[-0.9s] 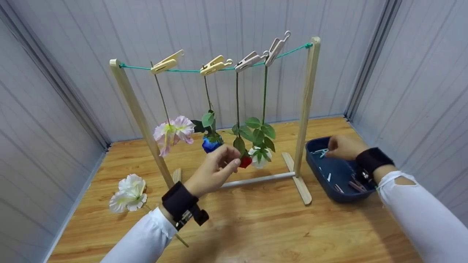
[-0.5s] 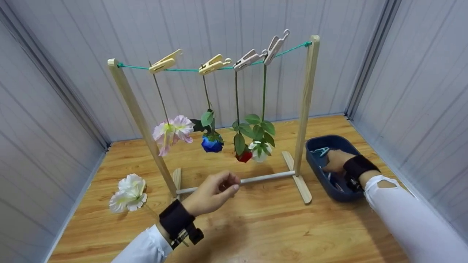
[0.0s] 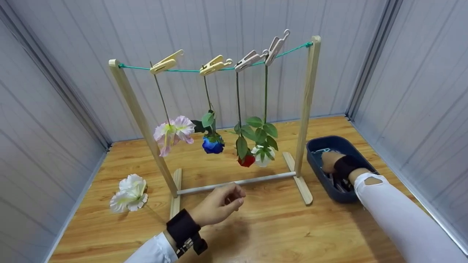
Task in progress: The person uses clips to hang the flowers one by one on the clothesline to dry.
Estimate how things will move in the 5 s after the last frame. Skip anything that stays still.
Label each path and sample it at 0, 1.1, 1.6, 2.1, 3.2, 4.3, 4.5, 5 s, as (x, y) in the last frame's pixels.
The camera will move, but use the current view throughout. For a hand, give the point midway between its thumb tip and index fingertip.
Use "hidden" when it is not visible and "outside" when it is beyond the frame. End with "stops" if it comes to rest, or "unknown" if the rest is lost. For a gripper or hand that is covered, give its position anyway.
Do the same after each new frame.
white clothespin: hidden (306, 172) (277, 188) (270, 191) (271, 191) (273, 192) (274, 192) (276, 187)
white ruffled flower with a bare stem: (131, 194) (131, 194) (131, 194) (131, 194) (131, 194) (129, 195) (128, 197) (122, 202)
left hand: (242, 198) (250, 190) (262, 189) (264, 192) (225, 199) (159, 220) (159, 219) (167, 200)
right hand: (325, 166) (302, 168) (279, 184) (271, 188) (274, 194) (277, 197) (278, 197) (281, 192)

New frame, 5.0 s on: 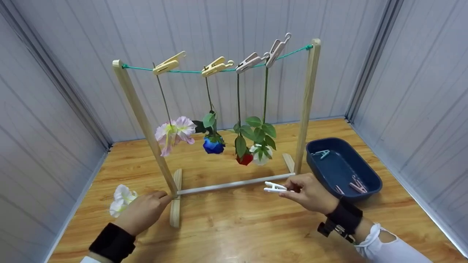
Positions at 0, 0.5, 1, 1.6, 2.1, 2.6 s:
white clothespin: (276, 188) (281, 175) (292, 157) (309, 129) (317, 111) (321, 88)
white ruffled flower with a bare stem: (124, 201) (182, 224) (220, 217) (258, 198) (286, 174) (293, 149)
left hand: (167, 200) (202, 186) (232, 170) (257, 151) (275, 127) (282, 107)
right hand: (280, 192) (287, 181) (297, 164) (313, 136) (322, 118) (325, 98)

